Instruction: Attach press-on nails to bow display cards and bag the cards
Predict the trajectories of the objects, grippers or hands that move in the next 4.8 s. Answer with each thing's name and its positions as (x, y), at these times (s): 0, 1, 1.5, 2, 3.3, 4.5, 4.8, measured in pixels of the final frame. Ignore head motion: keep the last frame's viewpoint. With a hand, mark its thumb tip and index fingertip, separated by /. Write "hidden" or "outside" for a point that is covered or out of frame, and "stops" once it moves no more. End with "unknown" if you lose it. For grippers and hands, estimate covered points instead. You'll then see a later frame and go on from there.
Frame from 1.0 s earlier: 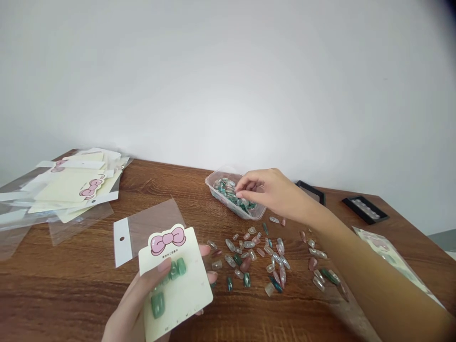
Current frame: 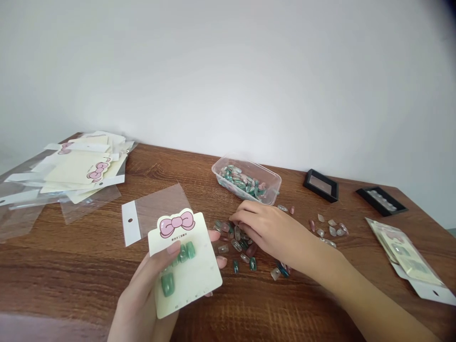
cream display card with pink bow: (185, 262) (183, 261) (184, 256) (180, 255) (216, 280) stops
dark green press-on nail with silver motif: (236, 266) (236, 266) (230, 282) (228, 289) (234, 273) (231, 274) (230, 273)
left hand: (191, 240)/(188, 217) (184, 234)/(192, 220) (183, 235)/(190, 217) (179, 237)/(192, 219) (221, 255)/(222, 237) (222, 254)/(220, 233) (214, 252)/(218, 229)
right hand: (246, 222)/(232, 224) (236, 239)/(236, 245) (235, 285)/(237, 301) (230, 289)/(230, 288) (242, 272)/(237, 268) (239, 273)/(235, 266) (245, 292)/(234, 269)

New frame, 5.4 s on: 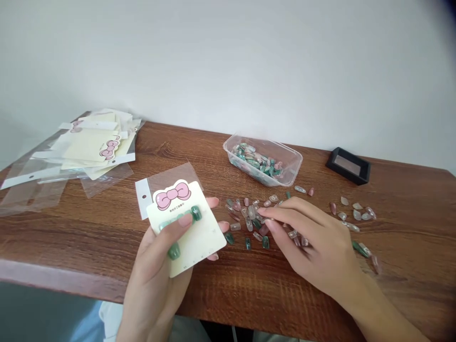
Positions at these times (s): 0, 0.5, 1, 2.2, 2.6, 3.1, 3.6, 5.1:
left hand: (197, 213)/(184, 189) (179, 209)/(185, 192) (182, 212)/(191, 196) (193, 217)/(194, 195) (195, 216)/(197, 196) (192, 214)/(192, 189) (191, 212)/(191, 191) (193, 216)/(194, 195)
right hand: (275, 220)/(263, 216) (265, 224)/(260, 227) (264, 222)/(265, 222) (252, 232)/(250, 240) (245, 247)/(243, 249) (251, 249)/(250, 248) (259, 241)/(255, 241) (290, 201)/(280, 203)

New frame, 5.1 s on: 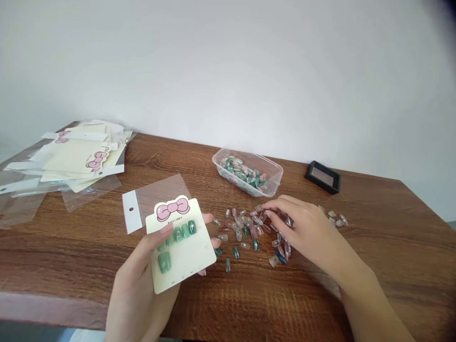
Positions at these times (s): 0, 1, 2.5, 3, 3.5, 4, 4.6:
right hand: (272, 210)/(264, 212) (321, 199)/(311, 202) (305, 230)/(300, 225) (302, 226)/(301, 224) (286, 222)/(286, 221) (283, 224)/(277, 222) (279, 234)/(278, 229)

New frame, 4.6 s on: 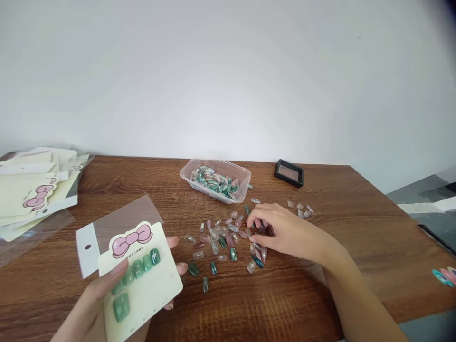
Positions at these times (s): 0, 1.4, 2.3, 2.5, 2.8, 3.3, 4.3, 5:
left hand: (146, 255)/(145, 227) (151, 258)/(158, 228) (148, 254)/(151, 226) (145, 254)/(150, 227) (144, 257)/(151, 229) (144, 260)/(153, 229) (144, 258)/(152, 227) (142, 256)/(150, 223)
right hand: (253, 236)/(253, 231) (244, 187)/(237, 189) (229, 184)/(225, 183) (235, 186)/(232, 185) (233, 245)/(230, 247) (245, 269)/(231, 272) (235, 295)/(233, 289) (243, 291)/(239, 291)

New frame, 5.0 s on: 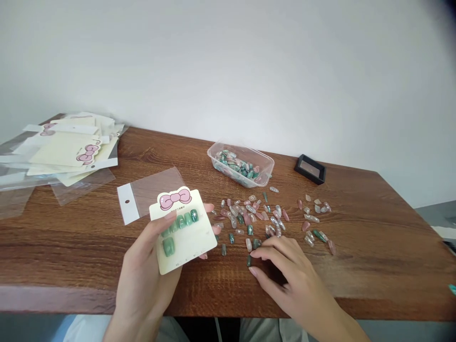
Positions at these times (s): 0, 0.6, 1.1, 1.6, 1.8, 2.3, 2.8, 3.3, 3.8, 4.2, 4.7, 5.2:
light green press-on nail: (249, 260) (248, 261) (238, 264) (188, 248) (189, 247) (184, 247) (177, 244) (180, 246) stops
light green press-on nail: hidden hidden hidden hidden hidden hidden (256, 244) (256, 244) (254, 246) (245, 263) (242, 267) (211, 243)
left hand: (183, 212)/(183, 190) (184, 212)/(188, 193) (187, 209)/(200, 196) (187, 210)/(193, 212) (189, 211)/(193, 213) (188, 213)/(197, 209) (182, 215)/(201, 207) (190, 227)/(192, 203) (187, 217)/(191, 194) (186, 217)/(188, 189) (187, 215)/(198, 198) (182, 208)/(209, 206)
right hand: (259, 262)/(255, 261) (260, 261)/(250, 258) (248, 263)/(240, 260) (201, 243)/(190, 247) (202, 244)/(193, 247) (199, 246)/(189, 247) (218, 268)/(198, 243) (268, 246)/(265, 241) (260, 245)/(258, 246) (254, 259)/(248, 263) (249, 267)/(243, 261) (219, 240)/(211, 241)

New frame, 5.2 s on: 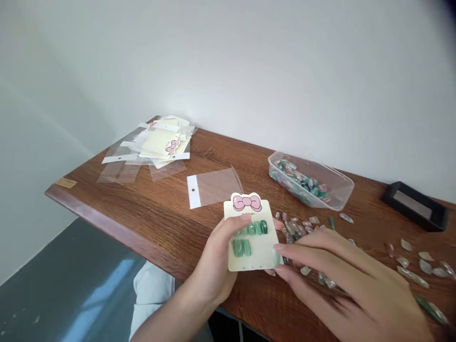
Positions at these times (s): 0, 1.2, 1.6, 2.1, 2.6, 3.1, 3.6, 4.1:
light green press-on nail: (276, 256) (252, 247) (253, 247) (251, 246) (249, 244) (249, 244) (249, 245) (253, 248)
small glossy green press-on nail: hidden hidden hidden (334, 281) (323, 276) (315, 291) (313, 289) (319, 287)
left hand: (250, 211)/(278, 217) (254, 216)/(265, 219) (251, 215)/(274, 219) (265, 238)/(269, 214) (258, 228)/(249, 195) (254, 222)/(248, 194) (255, 223)/(248, 194) (260, 225)/(255, 199)
right hand: (288, 258)/(278, 255) (266, 245)/(255, 249) (264, 282)/(257, 243) (344, 282)/(324, 260) (328, 281)/(323, 273) (331, 302)/(320, 298) (326, 297)/(316, 285) (335, 294)/(322, 284)

